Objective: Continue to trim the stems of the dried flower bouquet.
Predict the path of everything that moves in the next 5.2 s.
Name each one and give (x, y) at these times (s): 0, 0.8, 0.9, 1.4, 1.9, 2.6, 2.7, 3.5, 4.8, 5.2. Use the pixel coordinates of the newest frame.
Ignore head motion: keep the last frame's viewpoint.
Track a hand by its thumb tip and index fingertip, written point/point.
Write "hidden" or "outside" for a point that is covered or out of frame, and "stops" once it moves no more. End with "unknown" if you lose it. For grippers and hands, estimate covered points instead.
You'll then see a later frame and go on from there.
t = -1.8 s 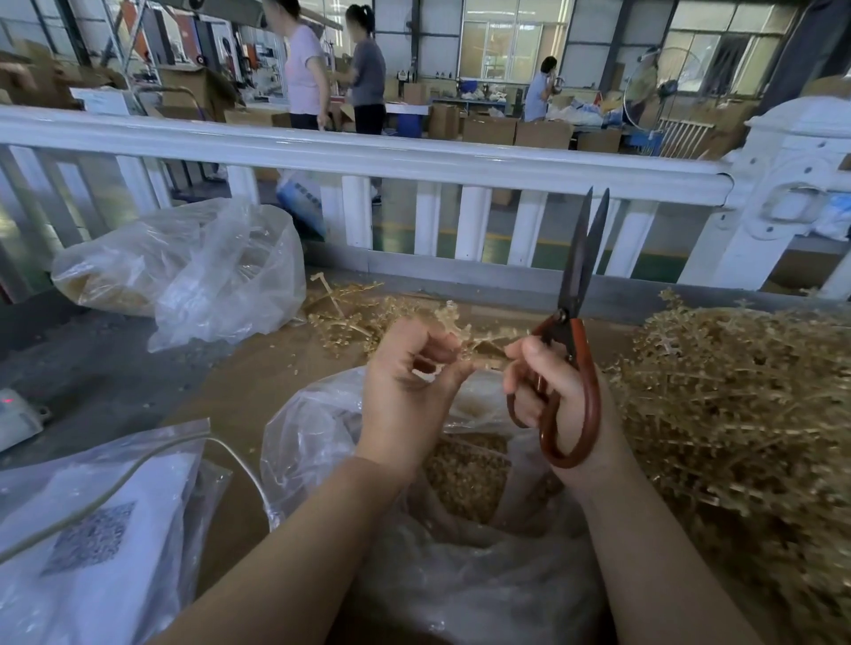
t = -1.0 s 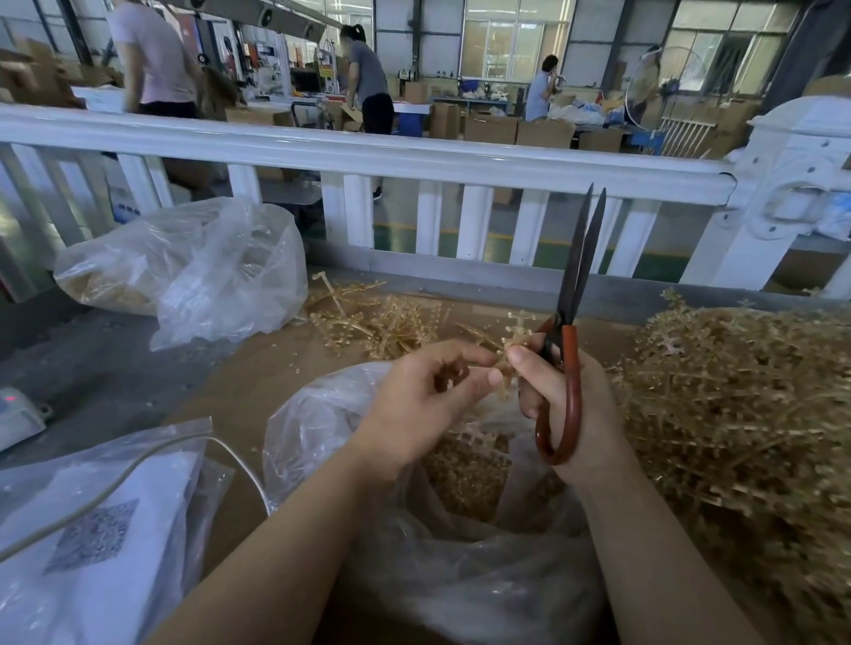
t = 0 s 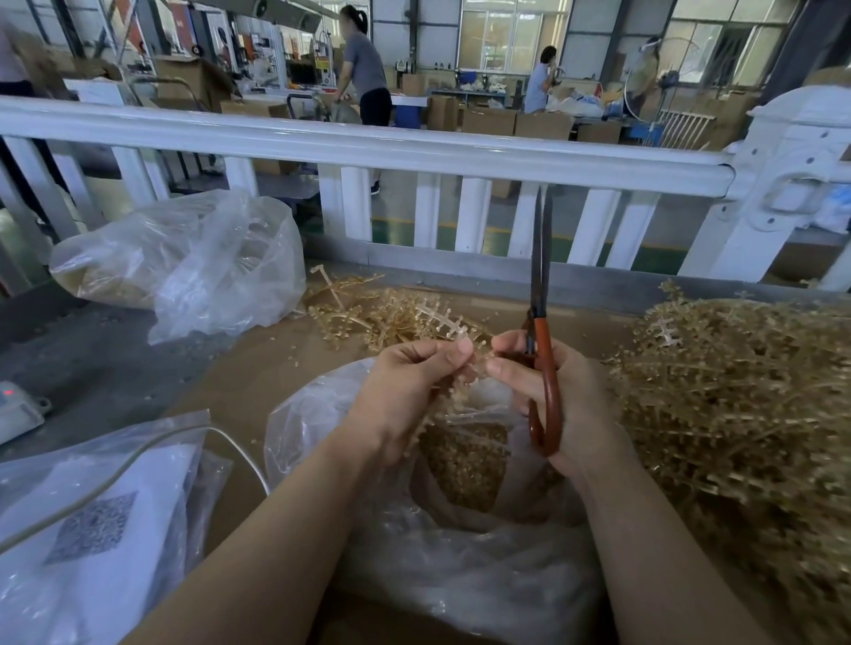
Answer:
red-handled scissors: (539, 323) (528, 320) (520, 324) (492, 359) (493, 361) (495, 360) (495, 360) (491, 365) stops
golden dried flower sprig: (459, 340) (453, 347) (446, 345) (405, 335) (402, 338) (400, 335) (400, 335) (399, 341) stops
left hand: (474, 347)/(481, 368) (469, 342)/(468, 347) (459, 334)/(460, 341) (432, 323)/(446, 329) (437, 325)/(448, 329) (435, 326)/(447, 327) (435, 327)/(446, 329) (436, 348)/(446, 339) (440, 359)/(445, 344) (443, 357)/(448, 345)
right hand: (486, 367)/(490, 349) (474, 355)/(493, 349) (475, 352)/(493, 346) (455, 394)/(494, 366) (460, 395)/(492, 367) (464, 388)/(494, 373) (466, 387)/(496, 376) (455, 395)/(490, 371) stops

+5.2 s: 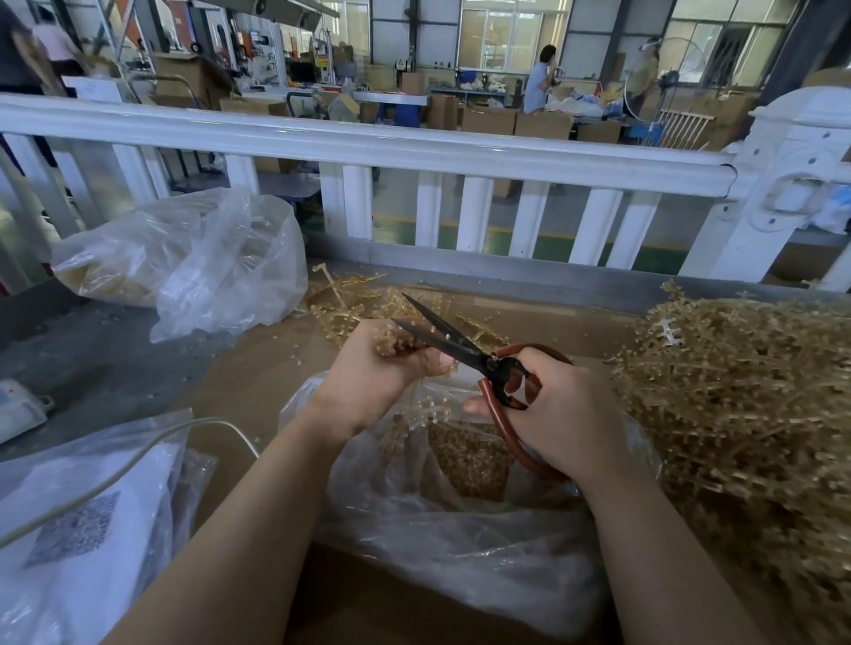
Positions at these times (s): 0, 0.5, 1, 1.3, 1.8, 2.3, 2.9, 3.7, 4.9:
golden dried flower sprig: (404, 343) (409, 334) (410, 335) (411, 336) (418, 341) (424, 346) (422, 358) (437, 363) (445, 368)
left hand: (447, 356)/(452, 345) (438, 340)/(443, 334) (437, 353)/(452, 339) (440, 356)/(452, 339) (440, 352)/(447, 346) (431, 344)/(439, 335) (431, 352)/(445, 342) (433, 346)/(445, 347) (434, 340)/(441, 341)

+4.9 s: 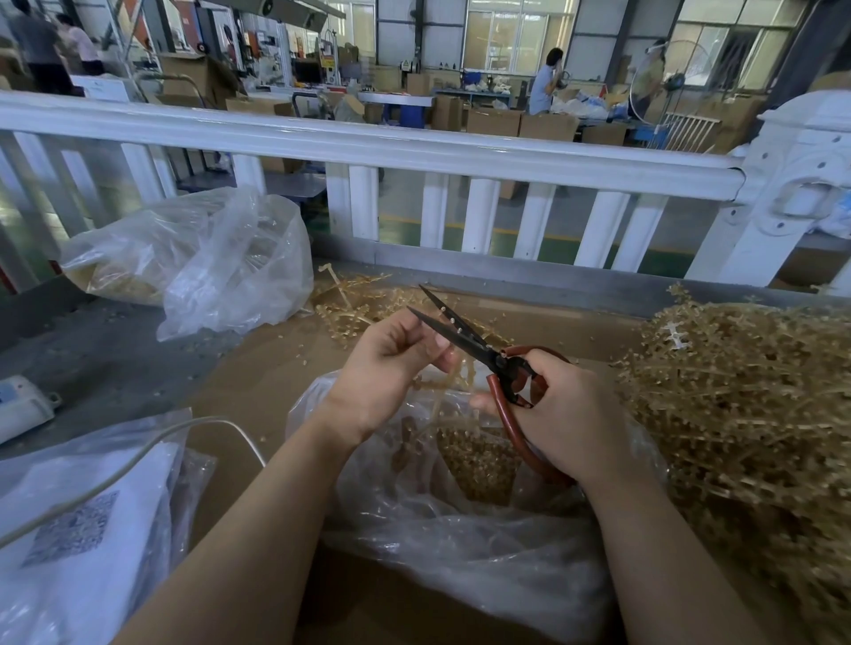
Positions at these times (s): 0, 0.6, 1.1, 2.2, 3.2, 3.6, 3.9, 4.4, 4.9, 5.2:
red-handled scissors: (501, 364) (502, 364) (501, 364) (499, 364) (526, 342) (512, 339) (557, 318) (553, 319) (539, 325) (541, 323)
golden dried flower sprig: (452, 370) (453, 372) (456, 376) (461, 378) (457, 357) (474, 361) (501, 343) (489, 340) stops
left hand: (441, 341)/(448, 343) (435, 334)/(441, 335) (449, 346)/(449, 350) (447, 336)/(462, 341) (433, 322)/(446, 339) (455, 331)/(464, 345) (490, 397)/(470, 328) (479, 355)/(496, 373) (478, 345)/(492, 363) (492, 365)/(492, 372)
right hand: (473, 391)/(497, 377) (474, 388)/(501, 381) (479, 386)/(498, 374) (476, 396)/(498, 380) (505, 363)/(510, 370) (479, 363)/(484, 381) (516, 341)/(514, 360) (512, 340)/(512, 355) (505, 354)/(509, 365) (505, 351)/(509, 361)

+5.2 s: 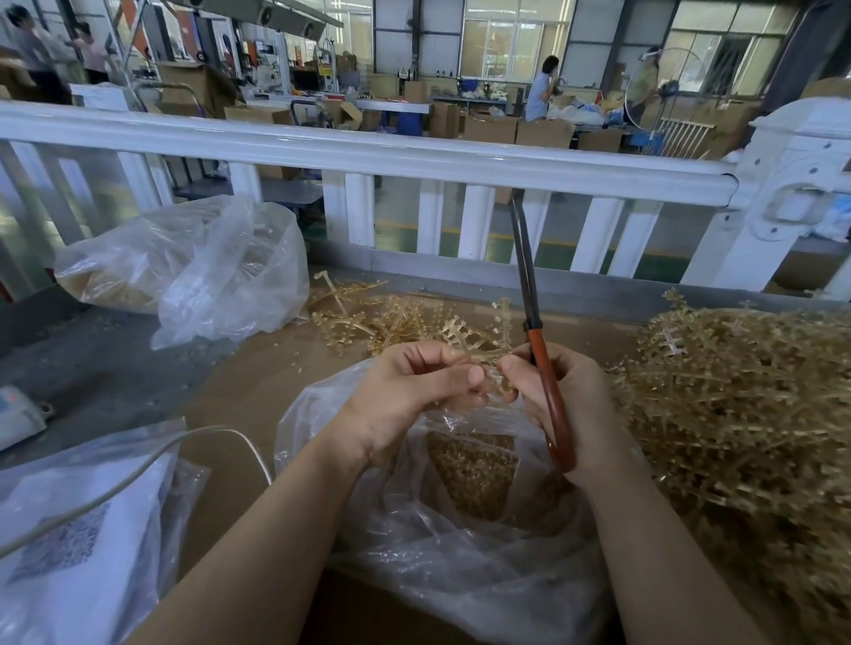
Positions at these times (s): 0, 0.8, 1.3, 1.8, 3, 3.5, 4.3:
red-handled scissors: (535, 330) (512, 335) (497, 351) (485, 361) stops
golden dried flower sprig: (479, 348) (464, 338) (423, 326) (417, 320) (422, 320) (417, 317) (416, 316)
left hand: (485, 373)/(485, 379) (473, 362)/(466, 355) (430, 338)/(425, 335) (433, 342)/(437, 337) (428, 338)/(433, 333) (431, 345)/(437, 340) (430, 337)/(423, 341)
right hand: (499, 358)/(503, 369) (477, 361)/(493, 363) (465, 375)/(489, 365) (457, 389)/(494, 371) (464, 384)/(497, 388) (456, 395)/(494, 382) (461, 386)/(514, 395)

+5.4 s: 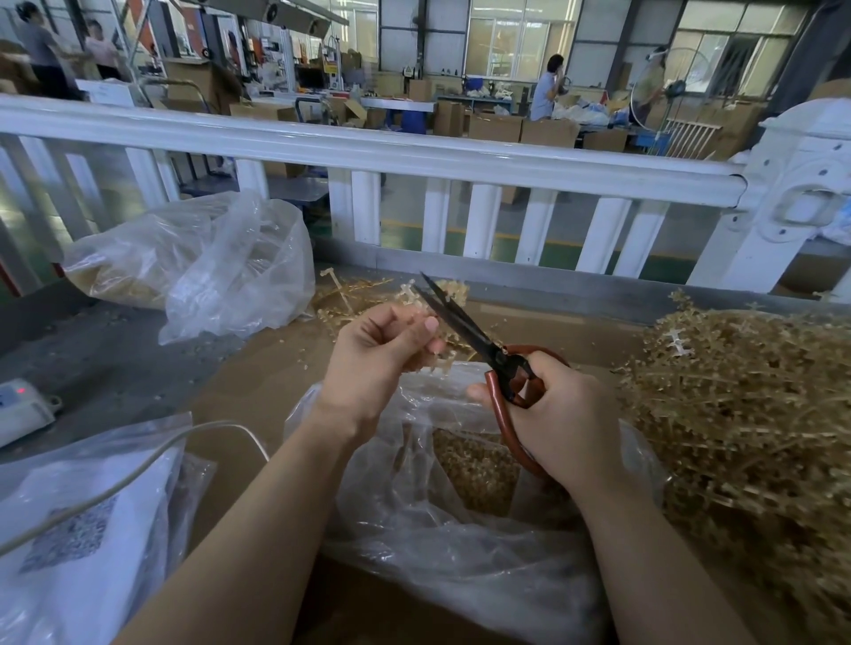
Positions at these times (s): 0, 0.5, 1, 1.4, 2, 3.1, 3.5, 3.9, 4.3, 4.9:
golden dried flower sprig: (436, 309) (441, 320) (448, 325) (449, 330) (457, 336) (463, 345) (469, 351) stops
left hand: (433, 325)/(437, 328) (438, 333)/(446, 333) (444, 338)/(452, 340) (443, 338)/(449, 339) (452, 345)/(454, 356) (436, 330)/(445, 337) (445, 346)/(456, 341) (436, 335)/(454, 336) (440, 340)/(459, 336) (434, 332)/(453, 335)

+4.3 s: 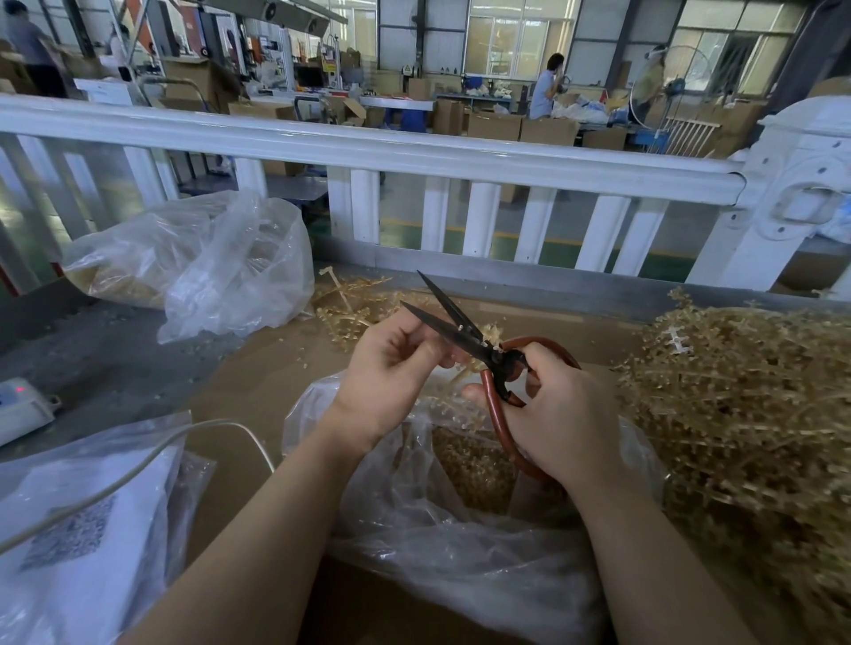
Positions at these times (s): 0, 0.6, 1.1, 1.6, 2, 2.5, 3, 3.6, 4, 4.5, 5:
red-handled scissors: (495, 360) (496, 361) (515, 345) (511, 348) (561, 324) (542, 330) (523, 341) (526, 337) (519, 340) (497, 356) (491, 361)
golden dried flower sprig: (468, 351) (470, 349) (463, 347) (476, 354) (503, 331) (477, 330) (469, 339) (458, 346) (450, 338) (408, 308) (415, 306)
left hand: (439, 338)/(459, 335) (434, 330)/(453, 334) (430, 325)/(440, 333) (453, 330)/(458, 325) (471, 331)/(481, 382) (472, 357)/(471, 370) (471, 355)/(474, 367) (497, 366)/(488, 387) (492, 367)/(482, 370) (437, 331)/(445, 349) (435, 324)/(441, 345)
right hand: (467, 383)/(501, 376) (467, 386)/(501, 385) (484, 366)/(497, 368) (483, 376)/(493, 374) (524, 343)/(530, 350) (511, 350)/(518, 346) (487, 359)/(494, 378) (491, 364)/(496, 366) (488, 365)/(494, 367) (467, 384)/(501, 366) (464, 390)/(498, 371)

